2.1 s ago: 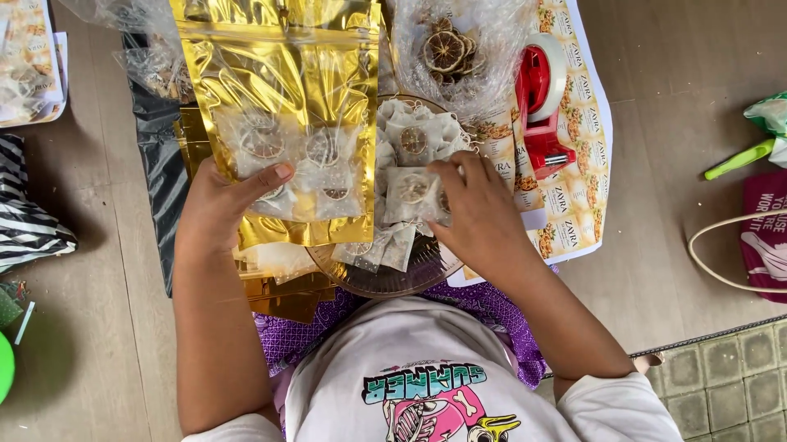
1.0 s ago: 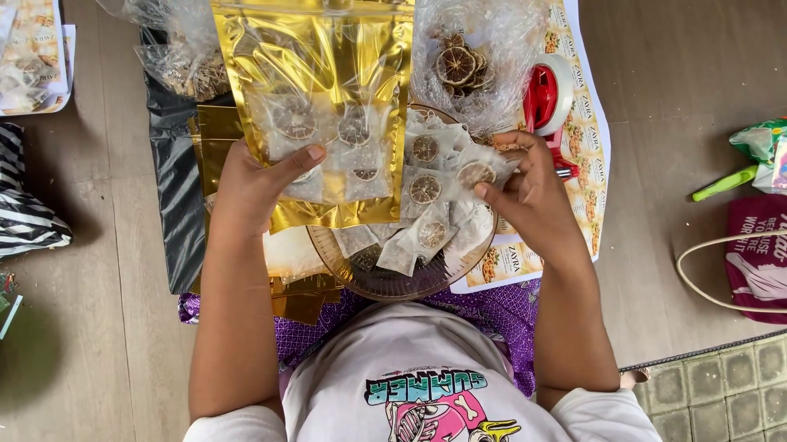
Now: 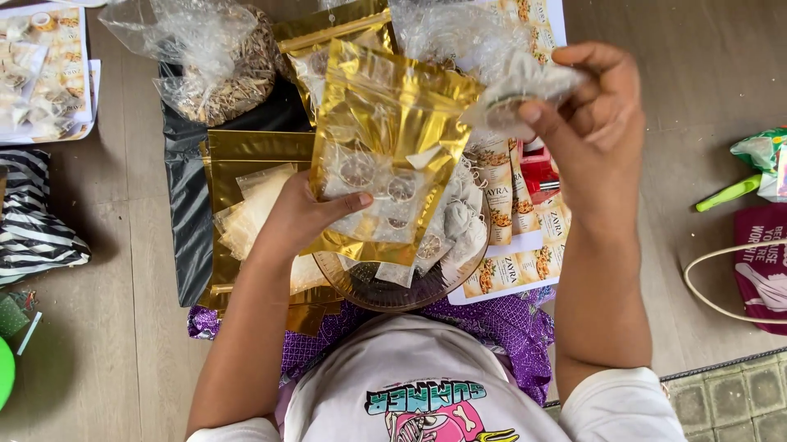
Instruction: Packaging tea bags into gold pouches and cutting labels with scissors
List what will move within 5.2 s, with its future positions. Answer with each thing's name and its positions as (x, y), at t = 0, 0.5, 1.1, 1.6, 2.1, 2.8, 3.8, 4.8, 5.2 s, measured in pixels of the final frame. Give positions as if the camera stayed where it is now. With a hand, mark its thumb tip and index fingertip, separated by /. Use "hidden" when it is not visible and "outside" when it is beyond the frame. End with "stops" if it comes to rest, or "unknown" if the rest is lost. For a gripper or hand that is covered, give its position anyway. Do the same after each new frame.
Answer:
gold pouch with clear front: (387, 153) (400, 167) (398, 172) (397, 179) (396, 179) (397, 175) (393, 176) (392, 157) (392, 160)
tea bag with citrus slice: (514, 101) (442, 80) (434, 134) (437, 163) (436, 183) (434, 183) (430, 181) (424, 169) (424, 175)
right hand: (524, 111)/(566, 52) (463, 77)/(447, 49) (448, 114)/(427, 115) (441, 185)/(429, 156) (434, 174)/(427, 167) (440, 169)/(425, 168) (442, 174)/(422, 162) (427, 146)/(414, 140) (442, 174)/(429, 158)

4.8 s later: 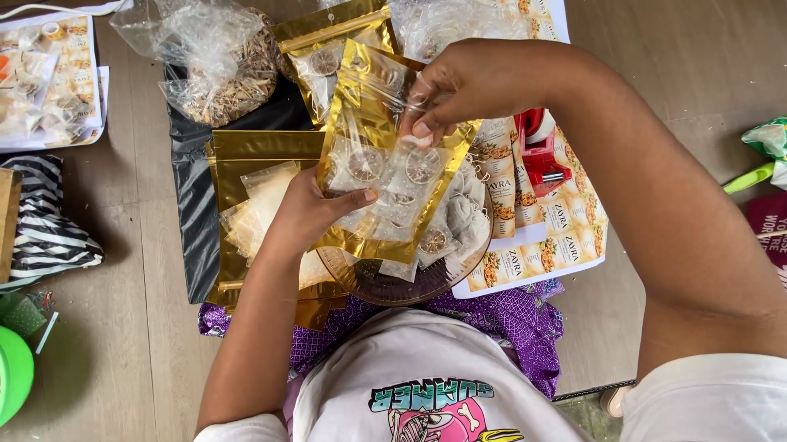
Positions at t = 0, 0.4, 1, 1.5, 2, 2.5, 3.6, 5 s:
gold pouch with clear front: (391, 153) (392, 157) (389, 157) (388, 161) (386, 153) (365, 151) (396, 182) (392, 188)
tea bag with citrus slice: (422, 163) (422, 170) (419, 175) (416, 178) (415, 165) (398, 157) (422, 187) (431, 191)
tea bag with citrus slice: (433, 241) (433, 241) (433, 241) (433, 241) (433, 241) (435, 241) (425, 118) (398, 171)
left hand: (367, 200)/(362, 184) (364, 196)/(361, 182) (364, 198)/(364, 183) (364, 200)/(360, 186) (359, 194)/(357, 184) (352, 193)/(341, 183) (368, 212)/(360, 200) (379, 216)/(362, 211)
right hand: (424, 141)/(412, 135) (441, 168)/(428, 153) (434, 157)/(419, 155) (432, 161)/(416, 156) (424, 126)/(399, 84) (442, 248)/(433, 216) (445, 107)/(421, 88) (419, 172)/(426, 138)

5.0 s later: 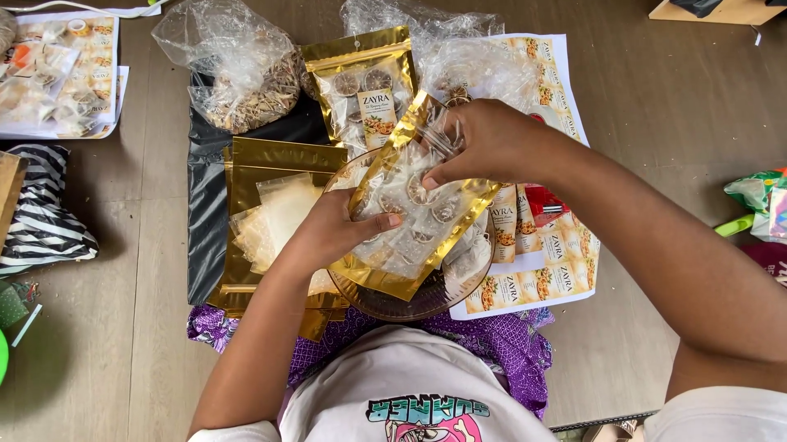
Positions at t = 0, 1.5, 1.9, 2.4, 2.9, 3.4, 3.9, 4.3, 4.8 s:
gold pouch with clear front: (408, 203) (414, 213) (402, 204) (405, 203) (405, 205) (406, 209) (402, 205) (364, 190) (375, 191)
tea bag with citrus slice: (445, 209) (443, 211) (442, 199) (439, 211) (437, 212) (436, 211) (434, 209) (394, 187) (404, 190)
tea bag with citrus slice: (418, 187) (409, 205) (397, 196) (398, 198) (399, 197) (392, 201) (381, 198) (342, 186) (353, 186)
left hand: (395, 228)/(377, 222) (409, 241)/(387, 227) (396, 230)/(378, 207) (396, 231)/(381, 209) (396, 233)/(380, 212) (398, 234)/(385, 210) (393, 231)/(379, 212) (358, 215)/(345, 205) (370, 219)/(355, 203)
right hand: (438, 189)/(445, 159) (424, 192)/(410, 174) (428, 179)/(420, 161) (439, 203)/(446, 175) (435, 205)/(423, 182) (449, 188)/(408, 175) (433, 189)/(430, 173) (467, 165)/(460, 153) (442, 238)/(448, 216)

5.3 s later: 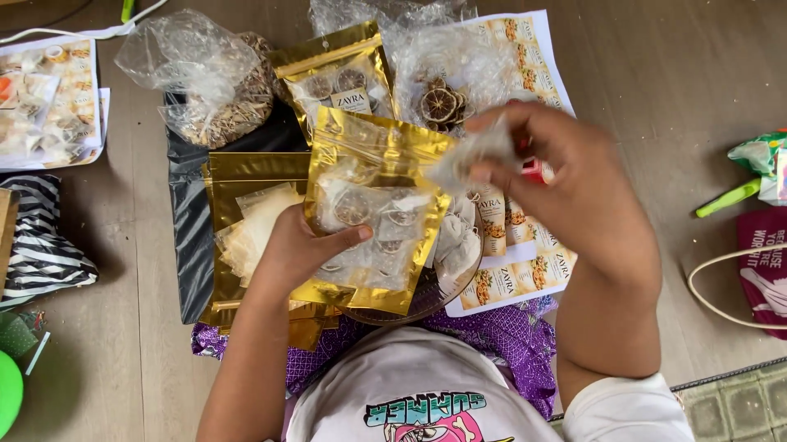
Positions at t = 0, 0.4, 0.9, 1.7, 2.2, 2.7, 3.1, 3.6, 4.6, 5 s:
gold pouch with clear front: (371, 211) (381, 218) (374, 224) (376, 221) (370, 223) (344, 215) (353, 215) (366, 218) (374, 221) (377, 222)
tea bag with citrus slice: (403, 211) (410, 216) (408, 221) (408, 213) (401, 217) (368, 204) (381, 202) (394, 206) (399, 207) (398, 215)
tea bag with citrus slice: (473, 162) (390, 149) (369, 189) (360, 195) (350, 202) (313, 186) (324, 187) (336, 194) (345, 200) (351, 198)
tea bag with citrus slice: hidden hidden hidden hidden hidden hidden hidden (454, 87) (393, 100) (412, 154)
left hand: (364, 235)/(351, 229) (371, 244)/(355, 236) (374, 246)/(347, 243) (382, 254)/(352, 229) (378, 235)/(343, 209) (336, 222)/(321, 211) (346, 222)/(330, 199) (360, 228)/(343, 209) (368, 232)/(345, 219) (369, 229)/(349, 218)
right hand: (484, 176)/(472, 129) (411, 138)/(393, 122) (389, 201)/(380, 162) (389, 193)/(378, 168) (375, 201)/(363, 169) (414, 135)/(411, 107) (416, 183)/(418, 157) (464, 103)/(471, 54) (405, 113)/(394, 56) (421, 155)/(409, 135)

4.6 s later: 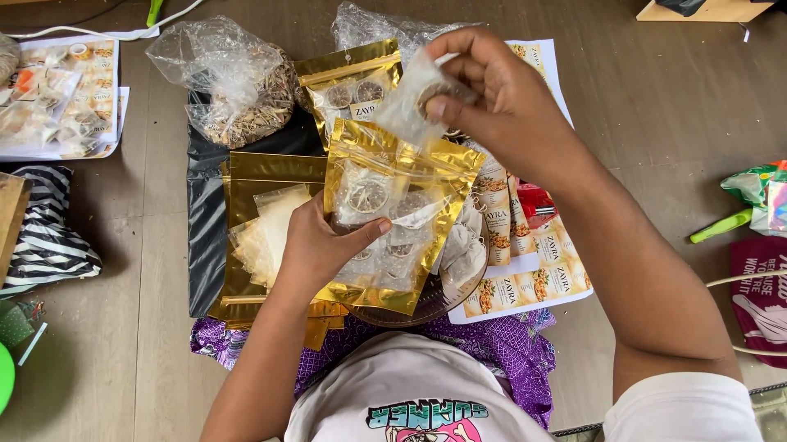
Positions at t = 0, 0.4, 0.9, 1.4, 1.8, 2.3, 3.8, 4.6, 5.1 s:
gold pouch with clear front: (391, 219) (392, 220) (390, 220) (382, 218) (380, 217) (379, 216) (369, 209) (387, 204) (393, 249)
tea bag with citrus slice: (365, 195) (370, 195) (370, 191) (361, 187) (361, 185) (363, 184) (347, 181) (385, 163) (384, 165)
tea bag with citrus slice: (424, 101) (433, 154) (424, 170) (419, 185) (419, 187) (418, 187) (393, 166) (413, 159) (409, 162)
partly cut sheet of Zayra labels: (494, 211) (494, 211) (494, 211) (494, 211) (494, 211) (494, 211) (494, 211) (511, 185) (537, 171)
left hand: (385, 228)/(363, 215) (386, 226)/(365, 214) (387, 226)/(365, 211) (380, 225)/(358, 211) (379, 225)/(359, 208) (381, 226)/(362, 211) (351, 202)/(341, 187) (406, 206)/(371, 147) (472, 253)/(480, 232)
right hand: (434, 113)/(429, 59) (444, 155)/(431, 136) (415, 190)/(423, 157) (409, 158)/(429, 149) (434, 186)/(430, 164) (433, 201)/(431, 170) (467, 140)/(470, 97) (502, 207)/(520, 211) (518, 201)/(524, 201)

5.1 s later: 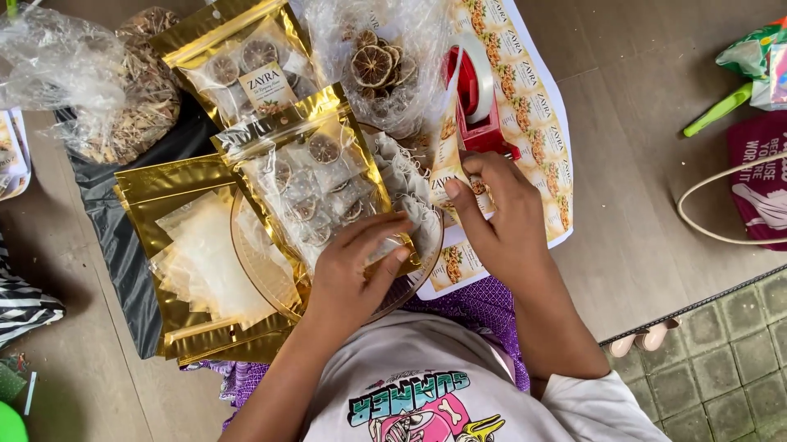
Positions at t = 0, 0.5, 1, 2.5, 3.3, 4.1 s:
partly cut sheet of Zayra labels: (448, 153) (380, 184) (248, 192) (257, 185) (246, 178) (331, 148)
red and black scissors: hidden hidden hidden (423, 181) (387, 189) (416, 175)
left hand: (409, 250)/(414, 222) (293, 251)/(354, 193) (238, 245)/(229, 249) (238, 240)/(228, 232) (224, 220)/(221, 207) (301, 239)/(297, 195)
right hand: (445, 183)/(455, 177) (434, 230)/(420, 220) (410, 199)/(400, 185) (431, 203)/(429, 185) (414, 225)/(363, 163) (383, 187)/(393, 142)

